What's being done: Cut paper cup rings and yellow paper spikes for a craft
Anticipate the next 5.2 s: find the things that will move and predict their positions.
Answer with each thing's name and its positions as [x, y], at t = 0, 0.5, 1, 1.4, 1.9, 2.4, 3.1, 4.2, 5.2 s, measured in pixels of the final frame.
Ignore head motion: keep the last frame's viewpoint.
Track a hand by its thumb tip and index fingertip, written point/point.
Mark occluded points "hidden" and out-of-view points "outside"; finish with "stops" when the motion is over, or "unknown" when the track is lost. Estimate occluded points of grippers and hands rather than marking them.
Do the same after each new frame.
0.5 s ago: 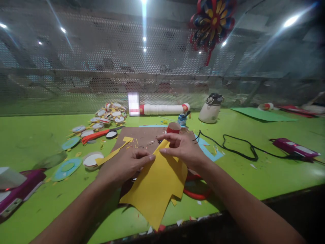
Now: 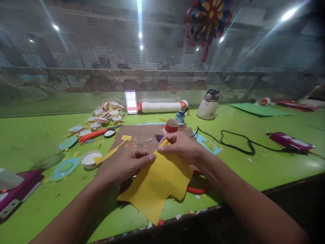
yellow paper sheet: [157, 182] [159, 183] [168, 175] [172, 173] [158, 182] [161, 182] [154, 181] [156, 147] [124, 120]
left hand: [157, 157]/[152, 168] [155, 156]/[151, 167] [155, 163]/[150, 173] [154, 165]/[150, 171] [155, 152]/[155, 158] [153, 159]/[150, 166] [152, 155]/[150, 163] [135, 137]/[136, 136] [130, 129]/[130, 135]
right hand: [156, 151]/[160, 150] [158, 145]/[165, 148] [166, 135]/[172, 139] [173, 132]/[180, 138] [157, 141]/[163, 146] [160, 139]/[166, 144] [157, 146]/[161, 148] [162, 124]/[161, 130] [146, 136]/[144, 144]

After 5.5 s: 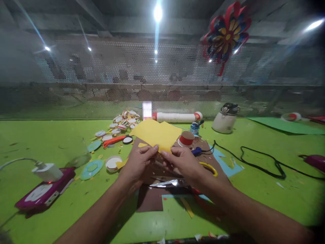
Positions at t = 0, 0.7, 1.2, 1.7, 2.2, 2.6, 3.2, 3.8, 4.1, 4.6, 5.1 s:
yellow paper sheet: [156, 134] [155, 132] [159, 135] [153, 139] [154, 145] [139, 136] [143, 138] [135, 127] [135, 126] [136, 130] [137, 132]
scissors with red and yellow handles: [186, 184] [186, 184] [186, 184] [186, 184] [186, 184] [187, 183] [187, 186] [192, 172] [182, 170] stops
left hand: [161, 146]/[160, 154] [150, 142]/[155, 140] [152, 141]/[156, 141] [150, 145]/[149, 143] [157, 151]/[152, 154] [147, 144]/[145, 143] [147, 144]/[144, 145] [143, 138]/[142, 136] [145, 140]/[145, 137] [147, 142]/[148, 138] [147, 143]/[149, 141]
right hand: [159, 151]/[164, 162] [155, 156]/[160, 163] [157, 154]/[163, 161] [157, 157]/[159, 163] [157, 156]/[158, 160] [196, 181]/[192, 181] [205, 190]/[187, 182] [187, 184]/[185, 172] [173, 173]/[170, 166] [172, 171]/[168, 169] [172, 170]/[166, 171]

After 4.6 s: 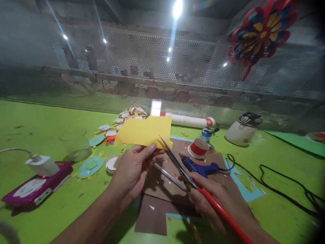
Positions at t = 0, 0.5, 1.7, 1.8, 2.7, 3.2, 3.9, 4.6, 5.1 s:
yellow paper sheet: [145, 131] [145, 134] [148, 136] [148, 136] [148, 136] [148, 137] [152, 136] stops
scissors with red and yellow handles: [192, 184] [193, 186] [193, 188] stops

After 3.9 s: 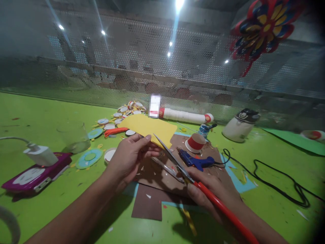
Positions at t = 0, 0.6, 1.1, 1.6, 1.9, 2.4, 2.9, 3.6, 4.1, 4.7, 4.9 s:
yellow paper sheet: [149, 129] [149, 129] [150, 128] [145, 128] [144, 127] [144, 126] [143, 125] [144, 127] stops

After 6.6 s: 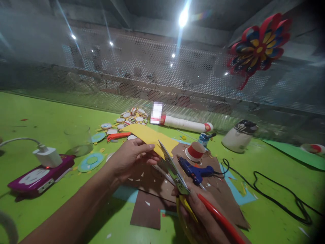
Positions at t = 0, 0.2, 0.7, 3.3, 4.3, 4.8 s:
yellow paper sheet: [151, 138] [153, 135] [156, 133] [165, 141] [165, 138] [165, 138]
left hand: [155, 147]/[156, 149] [151, 141]/[152, 144] [149, 139]/[151, 138] [167, 150]/[156, 140] [167, 152]/[157, 137] [166, 152]/[158, 137]
right hand: [186, 187]/[178, 200] [186, 186]/[176, 199] [184, 190]/[176, 204] [183, 192]/[173, 195] [184, 191]/[173, 199] [184, 190]/[173, 198]

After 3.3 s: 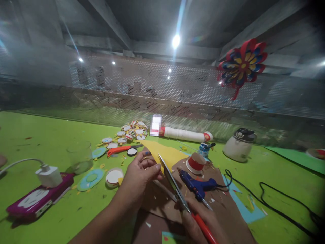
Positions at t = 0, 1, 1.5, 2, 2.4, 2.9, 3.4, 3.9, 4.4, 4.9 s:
left hand: [165, 164]/[155, 154] [165, 167]/[156, 150] [164, 167]/[157, 150] [164, 167]/[157, 152] [163, 168]/[157, 153] [164, 169]/[159, 154] [165, 170]/[159, 156] [166, 169]/[162, 156] [158, 156]/[158, 159] [157, 158]/[157, 161]
right hand: [182, 209]/[174, 213] [183, 208]/[174, 218] [183, 207]/[174, 217] [183, 205]/[175, 219] [182, 202]/[176, 220] [178, 200]/[172, 219] [183, 202]/[174, 222] [183, 202]/[175, 220] [181, 208]/[175, 224] [180, 222]/[173, 208]

